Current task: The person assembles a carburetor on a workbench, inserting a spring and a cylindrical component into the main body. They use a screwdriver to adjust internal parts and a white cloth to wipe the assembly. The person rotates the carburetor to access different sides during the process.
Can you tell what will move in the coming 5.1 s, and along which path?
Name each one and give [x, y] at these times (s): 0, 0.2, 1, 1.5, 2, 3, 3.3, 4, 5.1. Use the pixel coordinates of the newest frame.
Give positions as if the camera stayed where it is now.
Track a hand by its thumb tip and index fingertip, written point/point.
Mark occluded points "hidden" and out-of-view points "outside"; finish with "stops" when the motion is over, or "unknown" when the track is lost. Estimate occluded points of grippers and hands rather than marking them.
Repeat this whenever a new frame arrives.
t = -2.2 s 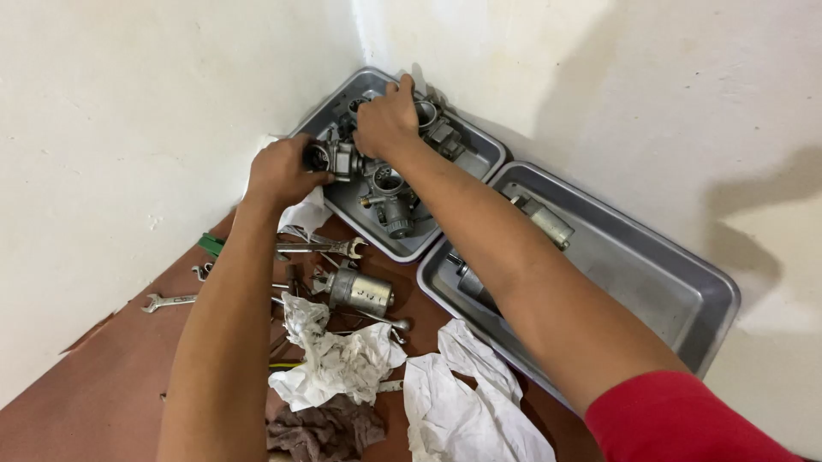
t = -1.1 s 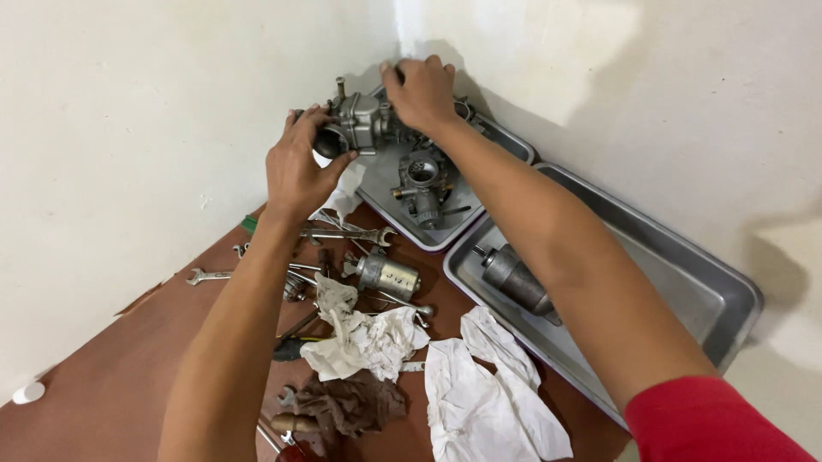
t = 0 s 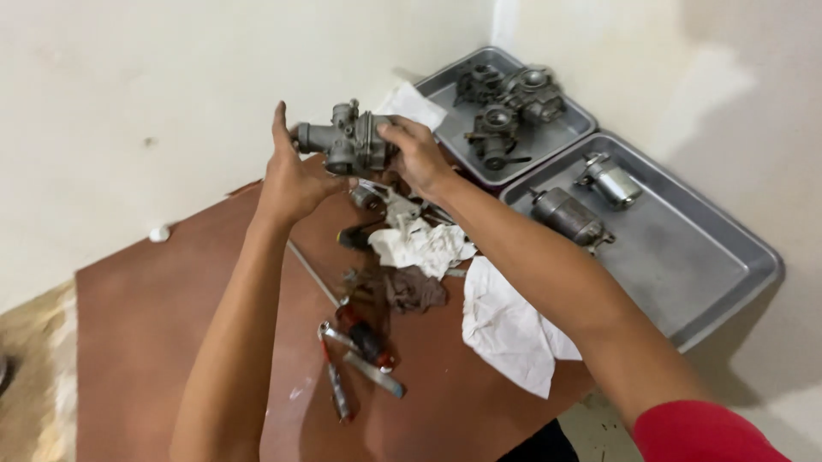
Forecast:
grey metal carburetor body: [347, 141] [321, 172] [285, 242] [283, 245] [281, 242] [295, 234] [298, 233] [295, 235] [291, 227]
cylindrical throttle slide with cap: [297, 137] [274, 179] [241, 250] [238, 248] [237, 246] [251, 240] [257, 240] [254, 242] [251, 221]
left hand: [355, 186]/[274, 104] [335, 209]/[248, 140] [280, 265]/[238, 229] [283, 260]/[208, 226] [292, 257]/[201, 226] [300, 257]/[224, 217] [305, 256]/[230, 213] [302, 261]/[233, 214] [276, 259]/[208, 222]
right hand: [383, 125]/[370, 123] [354, 166]/[343, 153] [314, 258]/[299, 212] [306, 265]/[293, 220] [305, 267]/[296, 220] [319, 254]/[310, 208] [321, 253]/[313, 207] [319, 255]/[310, 209] [310, 247]/[312, 216]

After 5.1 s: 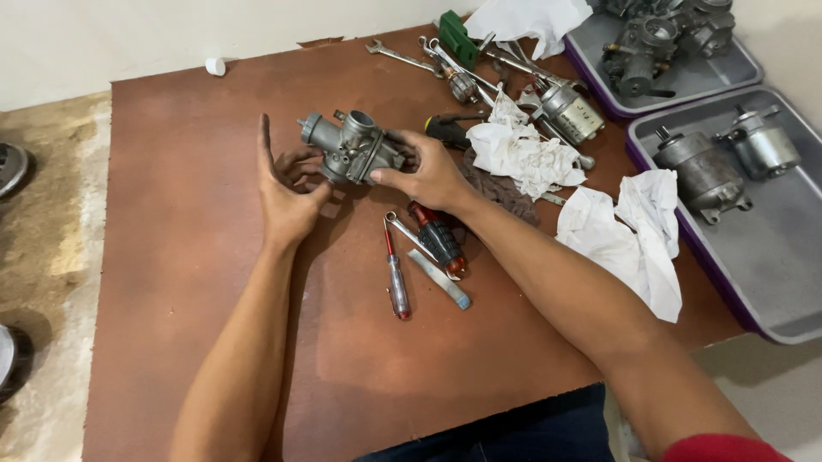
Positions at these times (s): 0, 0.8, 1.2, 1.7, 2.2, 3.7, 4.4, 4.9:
grey metal carburetor body: [355, 148] [344, 165] [344, 165] [346, 160] [361, 159] [379, 156] [389, 163] [393, 158]
cylindrical throttle slide with cap: [310, 128] [318, 126] [321, 125] [333, 119] [359, 120] [420, 119] hidden hidden
left hand: [327, 182]/[257, 116] [326, 178]/[302, 122] [311, 171]/[309, 132] [353, 181]/[327, 124] [372, 193]/[342, 124] [387, 198]/[303, 108] [392, 204]/[378, 160] [394, 197]/[381, 162]
right hand: [374, 178]/[380, 141] [365, 207]/[377, 156] [362, 204]/[373, 148] [360, 204]/[373, 158] [373, 192]/[390, 162] [406, 123]/[406, 111] [439, 109]/[425, 134] [450, 113]/[440, 136]

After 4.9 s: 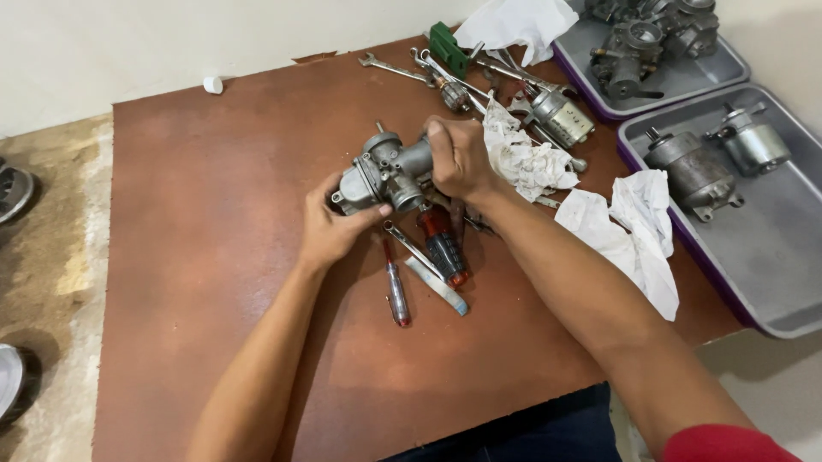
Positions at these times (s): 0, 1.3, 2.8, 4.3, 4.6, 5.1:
grey metal carburetor body: [383, 172] [372, 176] [348, 174] [363, 172] [369, 172] [382, 157]
left hand: [386, 209]/[372, 176] [352, 167]/[336, 160] [272, 158]/[338, 170] [307, 181]/[338, 163] [287, 166]/[344, 161] [295, 145]/[353, 138]
right hand: [436, 126]/[429, 148] [422, 128]/[418, 163] [392, 148]/[392, 149] [391, 132]/[385, 161] [379, 149]/[384, 154] [395, 121]/[391, 175]

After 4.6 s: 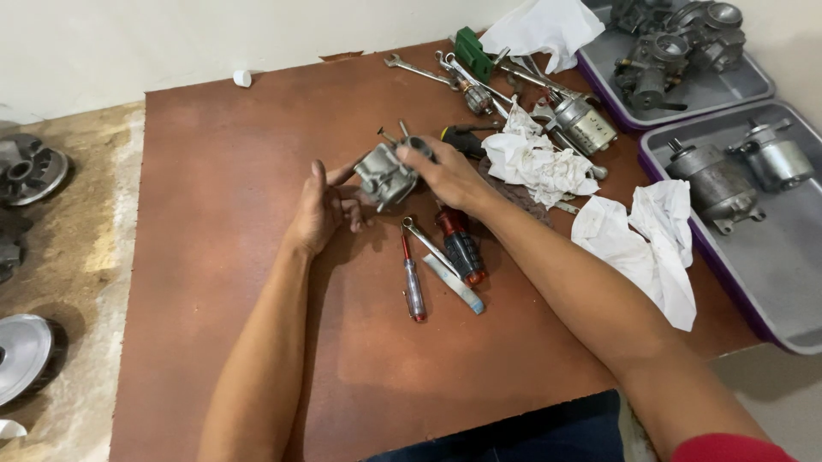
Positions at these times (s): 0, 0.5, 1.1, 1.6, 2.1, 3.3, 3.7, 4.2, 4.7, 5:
grey metal carburetor body: [389, 173] [404, 160] [400, 166] [392, 163] [384, 161] [376, 161] [381, 168] [373, 164] [371, 164] [363, 160]
left hand: [312, 162]/[365, 161] [326, 142]/[378, 139] [369, 153]/[381, 130] [385, 195]/[372, 133] [383, 182]/[366, 136] [328, 149]/[366, 153] [350, 158]/[366, 180] [336, 147]/[367, 190] [316, 154]/[368, 171] [347, 156]/[353, 162]
right hand: [402, 151]/[404, 157] [421, 125]/[412, 178] [414, 130]/[407, 182] [414, 131]/[411, 183] [419, 125]/[405, 174] [400, 124]/[399, 139] [409, 108]/[406, 140] [402, 95]/[408, 122] [407, 103]/[407, 122] [396, 102]/[402, 140]

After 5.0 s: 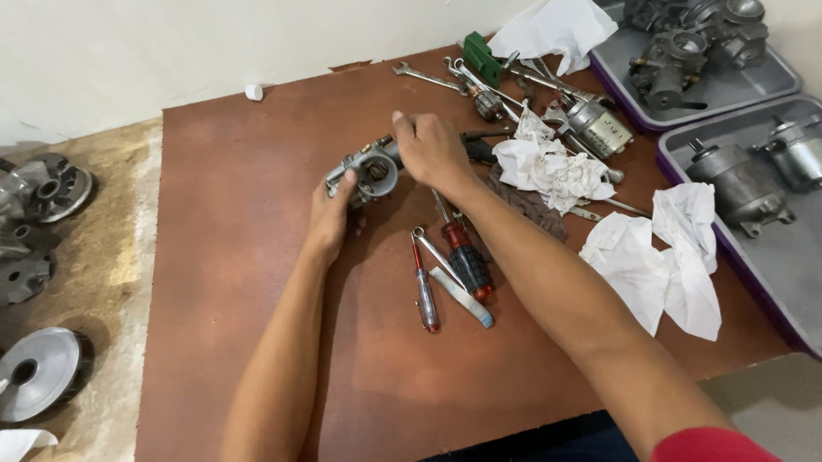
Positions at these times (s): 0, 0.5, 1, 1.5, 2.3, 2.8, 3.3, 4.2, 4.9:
grey metal carburetor body: [367, 171] [368, 170] [367, 173] [373, 177] [375, 181] [376, 174] [361, 174] [358, 193] [365, 186]
left hand: [350, 168]/[358, 173] [335, 155]/[368, 192] [334, 158]/[366, 189] [340, 167]/[365, 176] [350, 190]/[359, 182] [329, 172]/[367, 164] [335, 161]/[335, 170] [337, 157]/[358, 164] [329, 162]/[335, 172]
right hand: [398, 112]/[406, 149] [401, 112]/[412, 154] [406, 119]/[409, 152] [412, 125]/[412, 152] [404, 122]/[406, 148] [412, 111]/[412, 139] [387, 117]/[389, 142] [360, 185]/[380, 174] [392, 203]/[378, 139]

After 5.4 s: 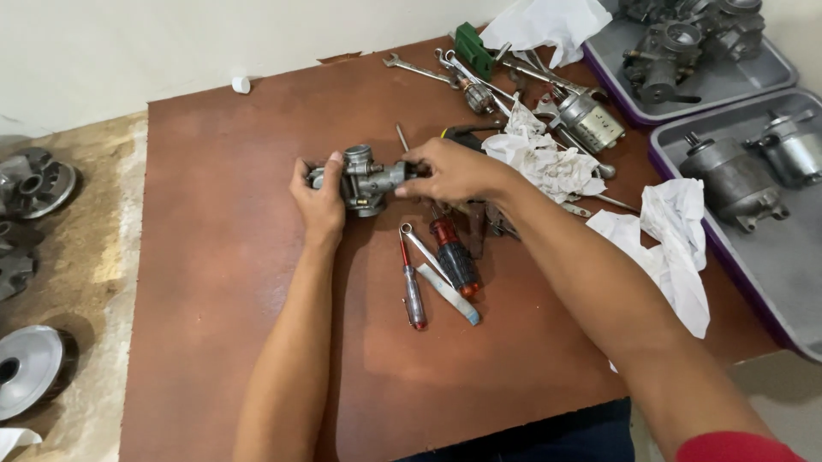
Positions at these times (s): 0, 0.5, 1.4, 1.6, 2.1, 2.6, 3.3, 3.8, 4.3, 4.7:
grey metal carburetor body: [361, 181] [362, 181] [358, 177] [354, 173] [357, 176] [360, 177] [349, 171] stops
cylindrical throttle slide with cap: [415, 172] [412, 169] [412, 161] [407, 162] [411, 158] [414, 162] [409, 152] [426, 147] [429, 157] [445, 146]
left hand: [336, 155]/[330, 173] [337, 156]/[331, 172] [332, 155]/[328, 170] [324, 152]/[322, 171] [328, 153]/[326, 168] [333, 154]/[329, 170] [320, 149]/[321, 167] [309, 151]/[315, 167] [315, 151]/[319, 168] [315, 150]/[319, 168]
right hand: [400, 197]/[400, 169] [396, 183]/[390, 163] [395, 178]/[386, 165] [394, 184]/[378, 146] [390, 172]/[387, 154] [395, 174]/[387, 161] [411, 168]/[391, 144] [425, 167]/[408, 133] [409, 181]/[401, 146] [420, 165]/[417, 141]

